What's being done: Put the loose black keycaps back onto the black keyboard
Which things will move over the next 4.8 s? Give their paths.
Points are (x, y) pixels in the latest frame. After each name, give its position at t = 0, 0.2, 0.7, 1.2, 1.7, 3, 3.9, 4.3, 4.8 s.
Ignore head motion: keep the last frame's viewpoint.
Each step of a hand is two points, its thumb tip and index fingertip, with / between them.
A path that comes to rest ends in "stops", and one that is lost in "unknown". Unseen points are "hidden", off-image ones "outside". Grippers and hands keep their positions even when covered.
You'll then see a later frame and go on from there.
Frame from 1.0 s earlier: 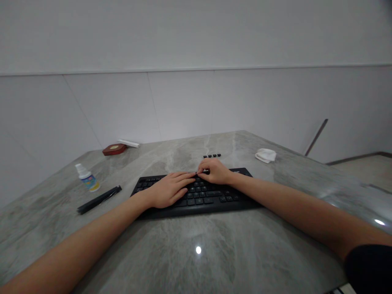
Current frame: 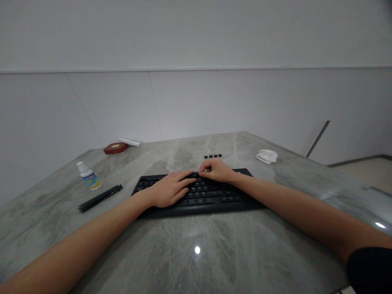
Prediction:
right hand: (201, 174)/(201, 175) (201, 174)/(201, 175) (202, 174)/(201, 175) (203, 175)/(201, 177) (209, 175)/(201, 176) (212, 166)/(205, 155) (207, 164)/(205, 164) (208, 163)/(207, 164) (208, 164)/(209, 165)

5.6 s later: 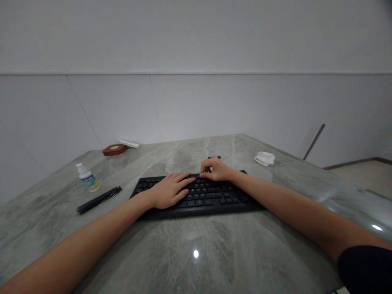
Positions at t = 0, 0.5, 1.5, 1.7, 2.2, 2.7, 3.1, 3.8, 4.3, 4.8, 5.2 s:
black keycap: (209, 158) (209, 158) (209, 158) (209, 158) (209, 158) (209, 158) (209, 158) (208, 164) (207, 164) (208, 173) (207, 174)
left hand: (188, 191)/(196, 180) (188, 192)/(196, 180) (188, 191)/(196, 180) (188, 191)/(196, 180) (188, 192)/(196, 180) (188, 192)/(196, 180) (189, 191)/(196, 181) (188, 191)/(196, 180) (188, 191)/(196, 180) (200, 177)/(202, 176) (196, 176)/(202, 177)
right hand: (200, 176)/(203, 176) (202, 177)/(204, 177) (202, 177)/(206, 179) (204, 172)/(204, 175) (206, 175)/(216, 178) (219, 151)/(216, 154) (212, 163)/(207, 154) (210, 169)/(205, 162) (207, 166)/(205, 164) (209, 176)/(211, 177) (210, 176)/(209, 178)

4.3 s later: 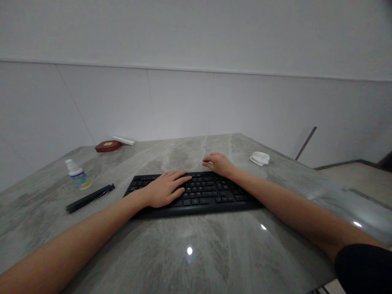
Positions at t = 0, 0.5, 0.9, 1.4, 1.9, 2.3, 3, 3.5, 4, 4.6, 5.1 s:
black keycap: (204, 163) (205, 173) (204, 173) (204, 172) (204, 173) (206, 175) hidden hidden hidden hidden hidden
black keycap: (211, 157) (211, 157) (211, 157) (211, 157) (211, 157) (211, 157) (209, 157) (215, 160) (214, 163) (212, 168) (211, 172)
black keycap: (216, 159) (216, 159) (216, 159) (216, 159) (216, 159) (216, 159) hidden hidden hidden hidden (222, 170)
left hand: (184, 190)/(193, 180) (197, 176)/(198, 175) (193, 175)/(198, 176) (192, 176)/(202, 175) (192, 176)/(203, 177) (193, 176)/(205, 178) (194, 176)/(202, 176) stops
right hand: (203, 165)/(202, 164) (206, 175)/(208, 176) (206, 175)/(206, 178) (206, 174)/(204, 174) (208, 176)/(205, 177) (212, 177)/(205, 178) (206, 160)/(206, 160) (217, 161)/(213, 160) (212, 173)/(211, 175) (212, 172)/(208, 170) (215, 173)/(206, 168)

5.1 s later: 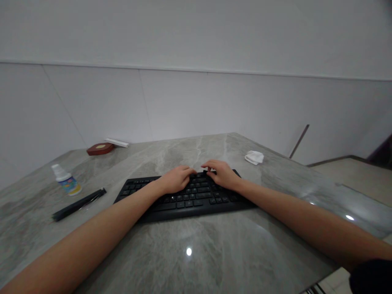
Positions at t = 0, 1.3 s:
right hand: (209, 173)/(201, 169) (207, 177)/(204, 178)

